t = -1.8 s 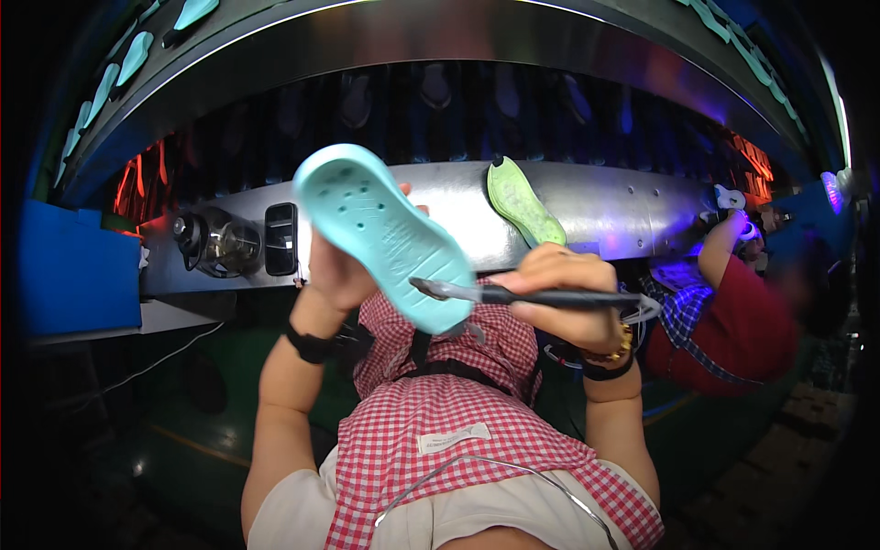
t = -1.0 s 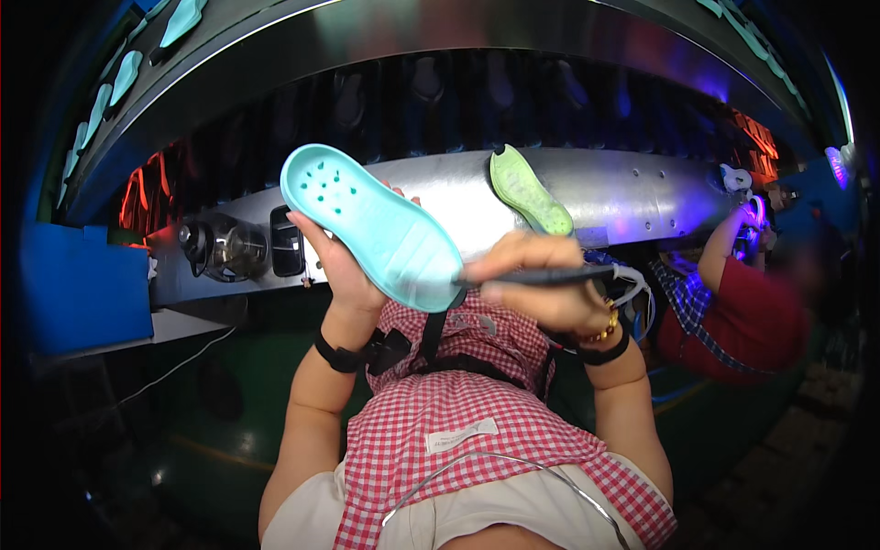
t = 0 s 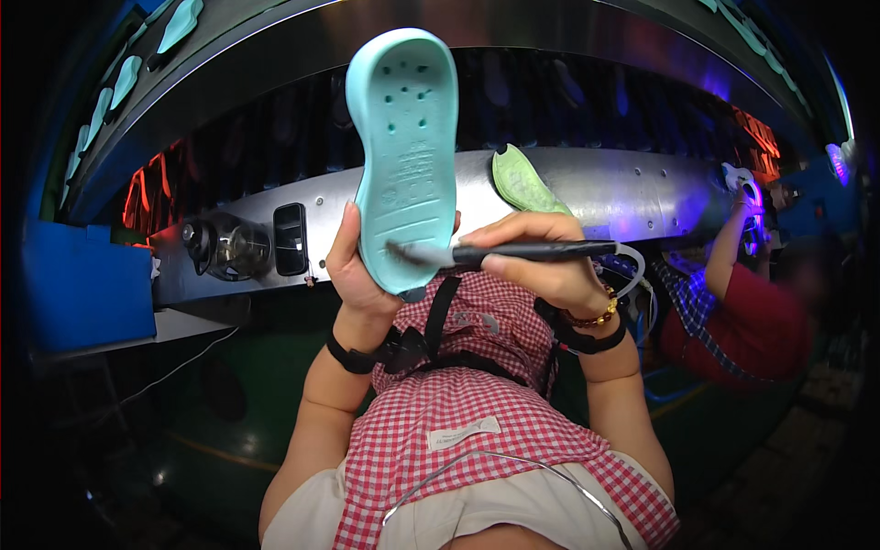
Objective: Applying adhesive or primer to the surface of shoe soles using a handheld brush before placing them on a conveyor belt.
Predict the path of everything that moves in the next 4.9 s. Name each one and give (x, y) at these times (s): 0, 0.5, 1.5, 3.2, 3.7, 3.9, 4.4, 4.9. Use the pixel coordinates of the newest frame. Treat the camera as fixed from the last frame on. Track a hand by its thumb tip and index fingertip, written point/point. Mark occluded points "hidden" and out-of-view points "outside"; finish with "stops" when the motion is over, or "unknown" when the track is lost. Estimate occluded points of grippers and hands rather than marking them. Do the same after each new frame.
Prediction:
black glue brush with tube: (502, 253) (509, 281) (547, 182) (579, 237) (584, 237) (584, 240) (588, 227) (588, 214)
turquoise shoe sole: (406, 165) (467, 195) (450, 219) outside stops
turquoise shoe sole: hidden hidden hidden outside outside outside outside (434, 205)
left hand: (345, 202)/(408, 167) (401, 189)/(447, 187) (418, 212)/(451, 204) outside outside outside outside (370, 197)/(435, 213)
right hand: (484, 282)/(469, 259) (500, 301)/(482, 287) (526, 193)/(522, 176) (580, 235)/(573, 226) (588, 238)/(581, 230) (585, 238)/(578, 229) (584, 226)/(581, 213) (583, 212)/(581, 202)

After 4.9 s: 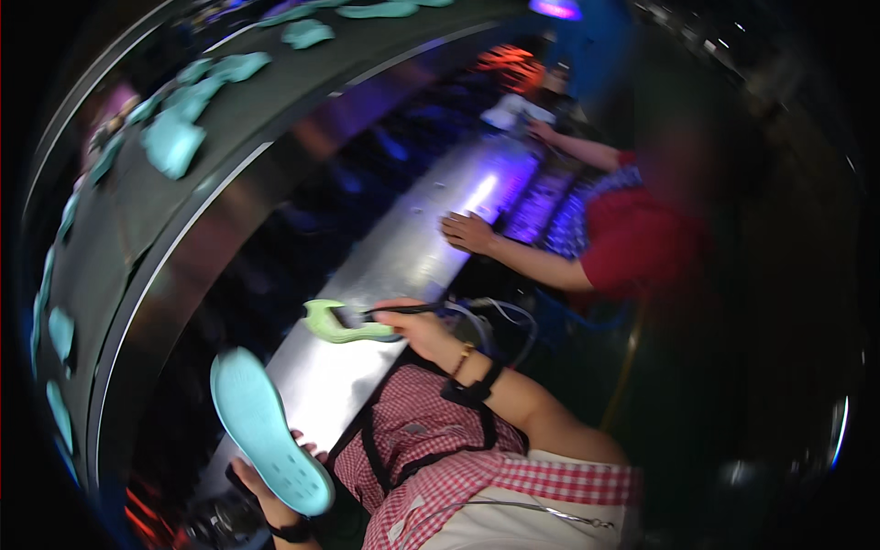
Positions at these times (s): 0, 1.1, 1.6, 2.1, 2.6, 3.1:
black glue brush with tube: (388, 312) (300, 371) (309, 379) (346, 434) (359, 422) (327, 407)
turquoise shoe sole: (268, 430) (307, 417) (296, 432) (271, 439) (241, 449) (229, 417)
left hand: (233, 456)/(281, 426) (269, 427)/(287, 386) (257, 432)/(283, 394) (235, 453)/(263, 399) (211, 489)/(212, 417) (227, 454)/(237, 399)
right hand: (381, 317)/(376, 308) (291, 390)/(283, 379) (299, 398)/(289, 387) (347, 455)/(325, 450) (361, 445)/(338, 441) (328, 412)/(314, 407)

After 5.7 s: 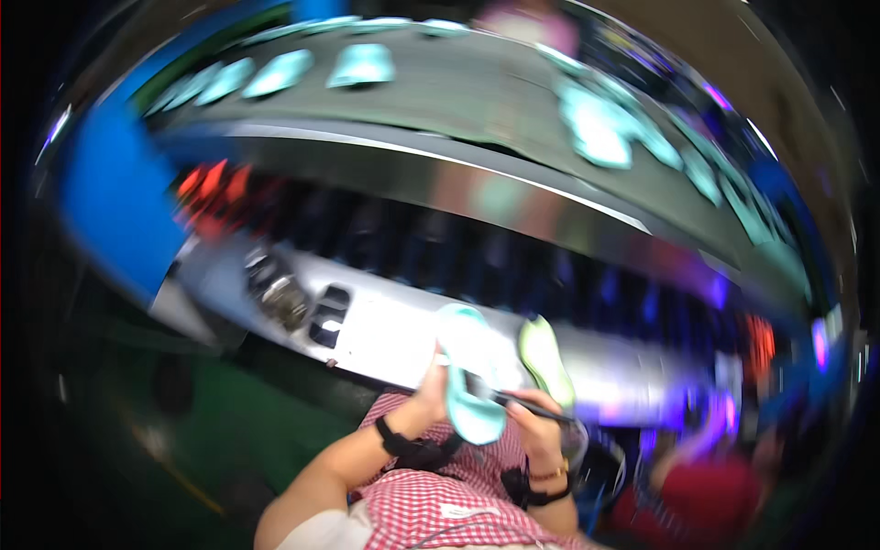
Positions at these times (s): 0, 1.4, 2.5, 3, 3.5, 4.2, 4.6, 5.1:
black glue brush with tube: (516, 401) (528, 398) (525, 434) (542, 410) (554, 418) (545, 416) (545, 416) (551, 440)
turquoise shoe sole: (470, 371) (473, 371) (466, 353) (470, 355) (470, 346) (522, 336) (529, 324) (535, 397)
left hand: (444, 341)/(492, 349) (438, 330)/(482, 335) (409, 321)/(473, 322) (405, 317)/(481, 314) (401, 312)/(482, 310) (459, 335)/(516, 334) (464, 324)/(511, 322) (510, 362)/(526, 373)
right hand: (515, 414)/(516, 399) (514, 401)/(511, 386) (509, 432)/(508, 417) (519, 423)/(520, 407) (536, 426)/(535, 409) (532, 422)/(528, 407) (527, 424)/(524, 407) (539, 446)/(533, 435)

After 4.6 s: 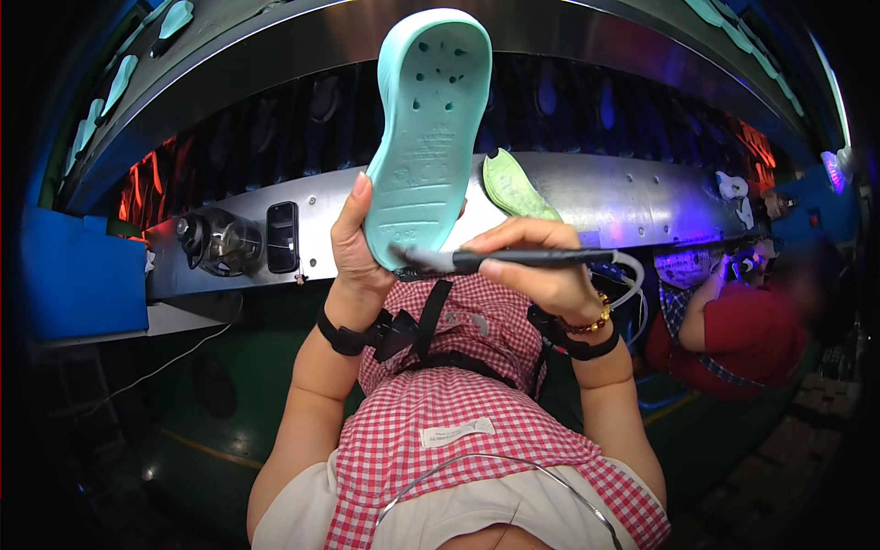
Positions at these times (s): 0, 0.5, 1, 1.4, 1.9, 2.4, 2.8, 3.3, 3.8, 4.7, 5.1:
black glue brush with tube: (506, 258) (523, 289) (535, 272) (521, 217) (574, 232) (548, 183) (544, 218) (553, 223) (544, 204) (546, 216) (543, 216)
turquoise shoe sole: (429, 142) (477, 237) (446, 253) (441, 234) (375, 179) (199, 9) stops
left hand: (357, 175)/(423, 152) (438, 200)/(470, 209) (427, 226)/(453, 227) (424, 223)/(454, 217) (363, 171)/(401, 144) outside outside/(355, 9) (581, 117)/(590, 104) (521, 226)/(536, 215) (421, 301)/(436, 290) (413, 282)/(425, 269)
right hand: (485, 275)/(473, 253) (511, 301)/(496, 289) (528, 286)/(511, 267) (513, 223)/(502, 212) (580, 231)/(567, 211) (547, 181)/(534, 169) (556, 215)/(549, 205) (548, 214)/(541, 208) (537, 199)/(532, 192) (541, 209)/(535, 199) (542, 207)/(533, 204)

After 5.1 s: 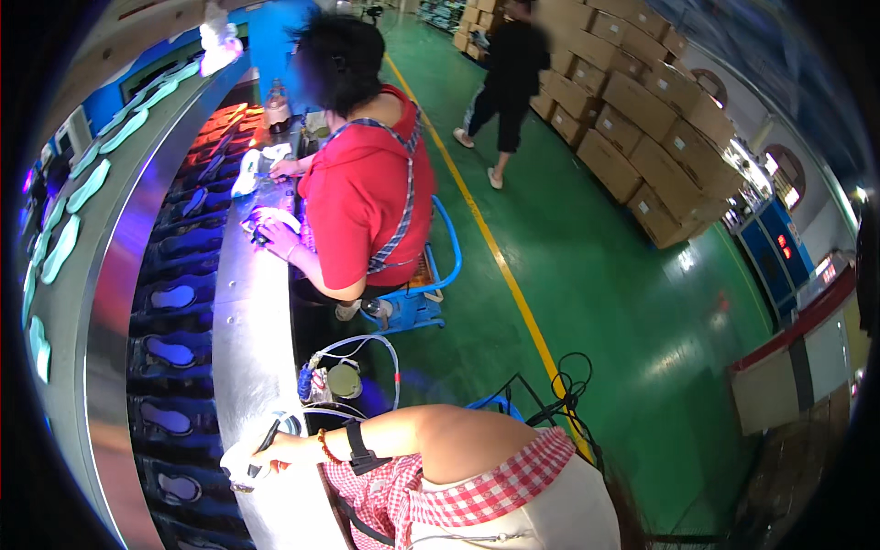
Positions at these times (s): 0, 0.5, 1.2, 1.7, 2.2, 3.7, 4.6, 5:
black glue brush with tube: (261, 451) (249, 460) (274, 450) (282, 441) (282, 428) (247, 440) stops
left hand: (363, 522)/(348, 514) (244, 471)/(230, 459) unknown
right hand: (252, 455)/(253, 458) (265, 410)/(265, 411) (270, 450)/(267, 451) (279, 438)/(275, 440) (281, 422)/(277, 425) (262, 437)/(258, 443) (252, 433)/(248, 437) (247, 430)/(243, 432)

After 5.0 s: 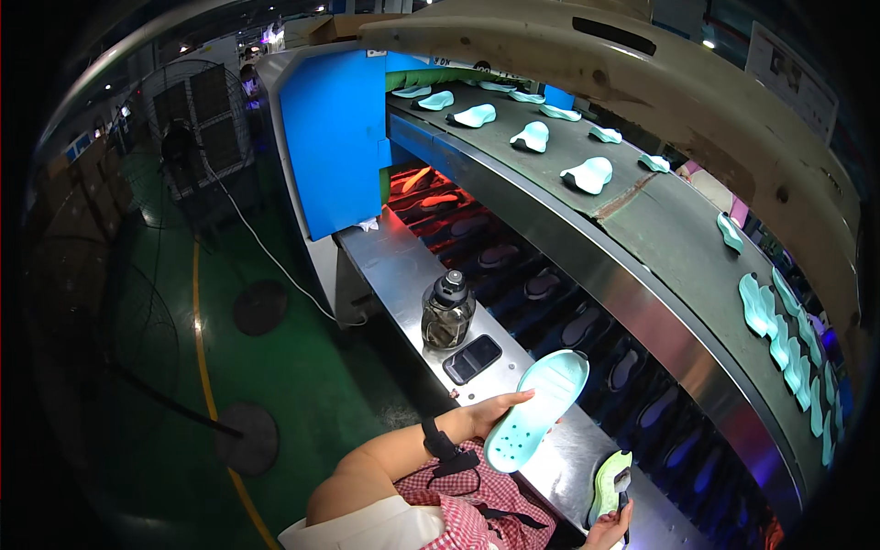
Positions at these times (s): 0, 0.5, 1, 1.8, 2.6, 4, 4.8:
black glue brush with tube: (623, 498) (622, 501) (622, 503) (625, 514) (620, 505) (630, 500) (646, 481)
turquoise shoe sole: (538, 410) (538, 426) (549, 475) (543, 462) (542, 470) (600, 476) (601, 460)
left hand: (527, 388)/(559, 400) (548, 439)/(557, 411) (565, 468)/(568, 461) (552, 450)/(552, 465) (543, 427)/(554, 447) (589, 426)/(616, 449) (592, 410)/(621, 436)
right hand: (633, 505)/(632, 497) (634, 506)/(634, 498) (631, 510)/(633, 503) (631, 517)/(630, 510) (620, 501)/(624, 494) (627, 498)/(630, 488) (637, 479)/(641, 467)

